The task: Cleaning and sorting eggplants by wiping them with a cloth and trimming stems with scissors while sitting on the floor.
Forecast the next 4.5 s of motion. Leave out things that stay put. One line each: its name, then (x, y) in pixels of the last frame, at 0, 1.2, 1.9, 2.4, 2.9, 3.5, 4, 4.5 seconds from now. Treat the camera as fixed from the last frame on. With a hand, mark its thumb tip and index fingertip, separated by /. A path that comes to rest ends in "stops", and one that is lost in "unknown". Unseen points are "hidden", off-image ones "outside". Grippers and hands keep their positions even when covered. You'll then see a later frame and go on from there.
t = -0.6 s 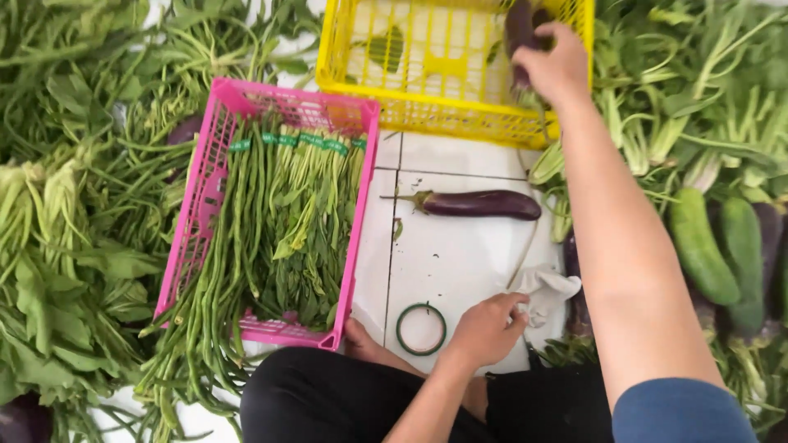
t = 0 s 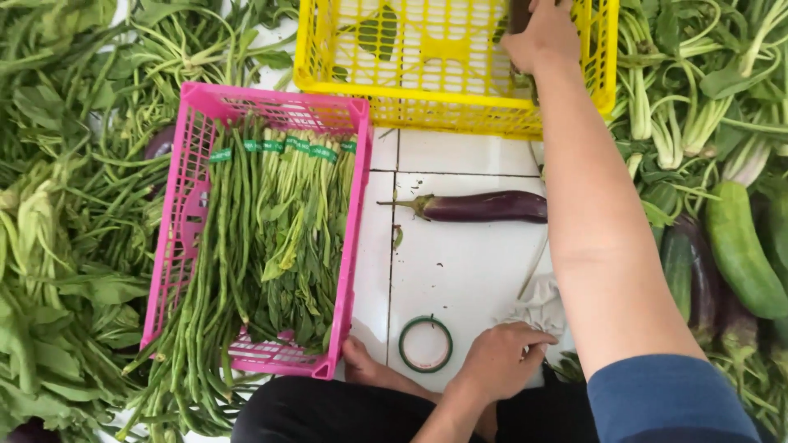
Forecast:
short dark purple eggplant: (521, 27) (557, 76) stops
long purple eggplant with long stem: (480, 207) (480, 207) (480, 207) (486, 201) (483, 202) (472, 272) (490, 297) (486, 313)
white wiping cloth: (539, 308) (539, 308) (539, 308) (534, 314) (519, 308) (525, 305) (556, 294) (504, 341)
left hand: (537, 349)/(552, 346) (495, 321)/(505, 311) (497, 279)/(502, 263) (504, 217)/(500, 181) (501, 217)/(496, 181) (455, 255)/(479, 261) (472, 293)/(477, 269) (479, 319)/(472, 279)
right hand: (511, 40)/(534, 9) (558, 318)/(554, 298) (545, 301)/(538, 283) (545, 294)/(546, 270) (537, 292)/(540, 270) (528, 283)/(536, 279) (584, 271)/(581, 258) (502, 376)/(499, 326)

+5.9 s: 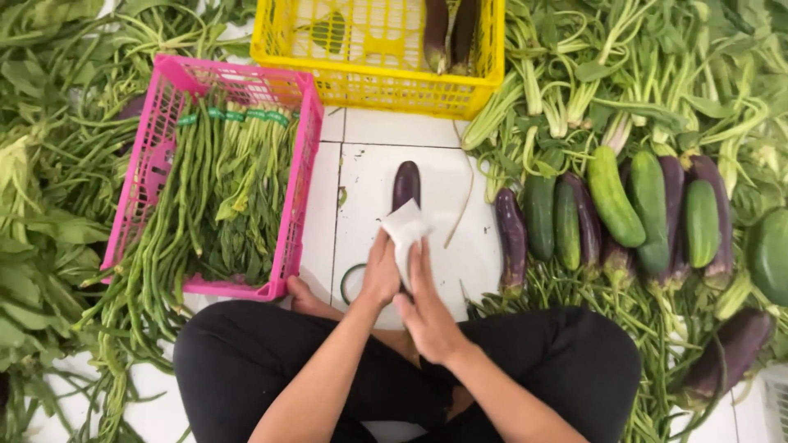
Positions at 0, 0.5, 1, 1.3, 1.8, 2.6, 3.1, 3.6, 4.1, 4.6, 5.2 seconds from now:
long purple eggplant with long stem: (406, 224) (415, 239) (423, 241) (429, 241) (432, 242) (431, 247) (419, 234) (426, 228) (419, 225) (437, 231) (449, 223)
white wiping cloth: (405, 230) (410, 219) (423, 212) (430, 202) (438, 216) (450, 185) (416, 204) (421, 213) (404, 228) (435, 212) (463, 223)
left hand: (397, 235)/(396, 217) (409, 239)/(411, 228) (416, 233)/(417, 216) (424, 232)/(425, 214) (433, 239)/(424, 216) (433, 241)/(423, 213) (407, 227)/(412, 209) (435, 264)/(428, 228) (433, 265)/(417, 221) (430, 270)/(422, 231) (443, 261)/(425, 211)
right hand: (392, 292)/(412, 239) (417, 260)/(411, 221) (432, 233)/(416, 208) (421, 236)/(428, 194) (423, 256)/(445, 215) (446, 211)/(449, 172) (419, 240)/(415, 204) (427, 249)/(418, 213) (407, 264)/(391, 232) (427, 240)/(414, 218) (495, 182)/(466, 181)

